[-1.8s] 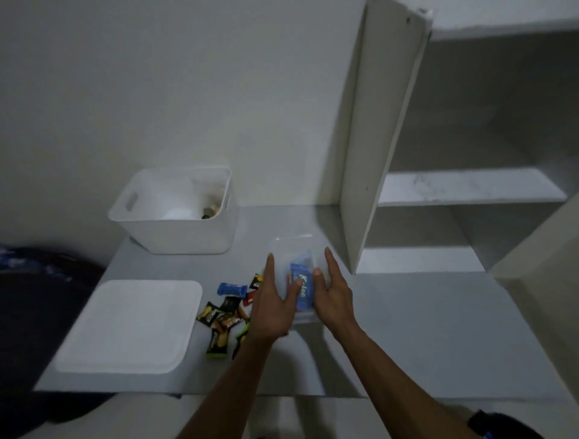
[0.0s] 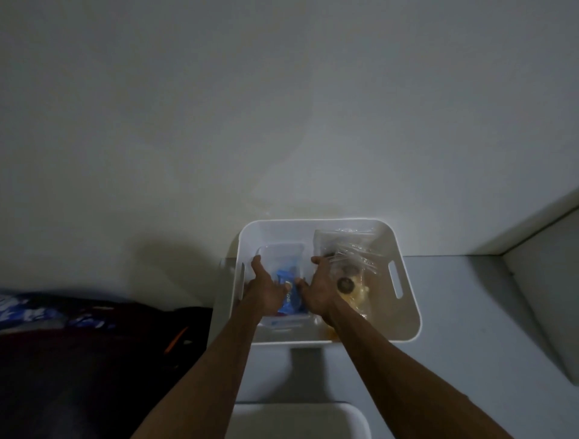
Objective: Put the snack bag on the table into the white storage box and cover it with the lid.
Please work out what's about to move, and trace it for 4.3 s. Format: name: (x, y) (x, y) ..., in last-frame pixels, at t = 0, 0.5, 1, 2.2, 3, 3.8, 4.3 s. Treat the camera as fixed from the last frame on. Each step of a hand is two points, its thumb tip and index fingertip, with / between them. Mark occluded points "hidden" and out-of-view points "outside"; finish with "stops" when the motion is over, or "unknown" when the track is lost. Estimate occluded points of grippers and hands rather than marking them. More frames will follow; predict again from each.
clear plastic container with blue snacks: (284, 285) (286, 287) hidden (300, 285) stops
handful of green and light blue snack packets: hidden hidden outside outside (496, 435) outside (530, 380)
right hand: (298, 280)/(315, 260) (301, 278)/(313, 258) (397, 274)/(398, 253) outside/(495, 428) outside/(469, 404) outside (546, 402)/(533, 376)

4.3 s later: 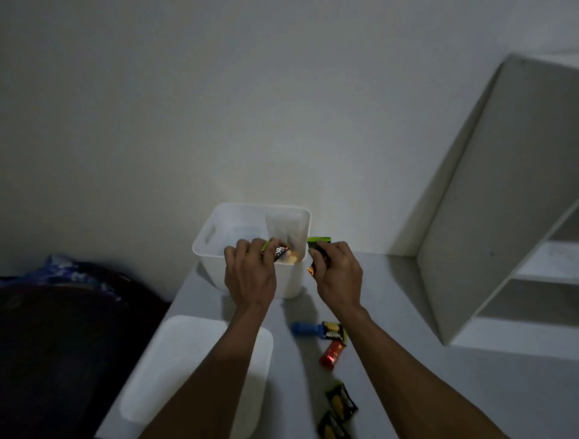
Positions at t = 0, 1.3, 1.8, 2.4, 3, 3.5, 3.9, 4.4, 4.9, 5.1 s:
handful of green and light blue snack packets: (319, 252) (282, 257) (282, 257) (282, 257) (282, 257) (282, 257) (282, 257) (282, 257) hidden hidden
blue snack bar: (306, 329) (306, 329) (306, 329) (314, 326) (316, 325) (321, 329) (317, 308) (262, 210) hidden hidden
bunch of Nextar and red snack packets: (340, 401) (340, 401) (339, 400) (334, 326) (335, 320) (338, 322) (346, 315) (289, 210) (275, 255) (275, 255)
left hand: (271, 245)/(266, 248) (261, 230)/(267, 249) (298, 341)/(292, 336) (310, 326)/(305, 314) (308, 322)/(306, 324) (320, 323)/(309, 322) (307, 307)/(304, 306) (250, 198)/(249, 209) (258, 210)/(263, 226) (249, 209)/(252, 225)
right hand: (315, 252)/(316, 245) (322, 247)/(327, 243) (319, 401)/(347, 378) (325, 329)/(332, 312) (327, 319)/(335, 317) (333, 326)/(344, 314) (342, 313)/(350, 304) (281, 202)/(290, 202) (291, 202)/(299, 206) (293, 209)/(306, 210)

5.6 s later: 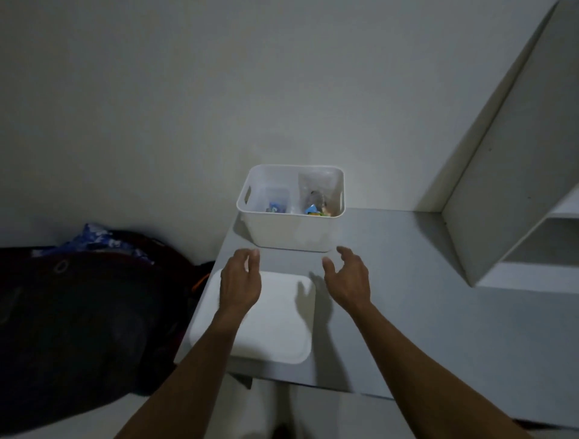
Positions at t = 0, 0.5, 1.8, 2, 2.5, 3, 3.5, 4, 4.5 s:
white box lid: (258, 317) (251, 312) (235, 284) (244, 232) (285, 185) (288, 187) (290, 184) stops
left hand: (254, 254)/(255, 259) (217, 307)/(205, 298) (206, 286)/(188, 270) (217, 233)/(195, 215) (264, 187)/(238, 176) (269, 189)/(245, 180) (271, 186)/(248, 178) (271, 187)/(249, 179) (278, 194)/(264, 189)
right hand: (326, 258)/(339, 247) (288, 313)/(312, 300) (268, 295)/(300, 278) (282, 238)/(314, 226) (315, 185)/(342, 177) (318, 188)/(340, 182) (319, 187)/(340, 183) (320, 186)/(338, 186) (322, 202)/(336, 194)

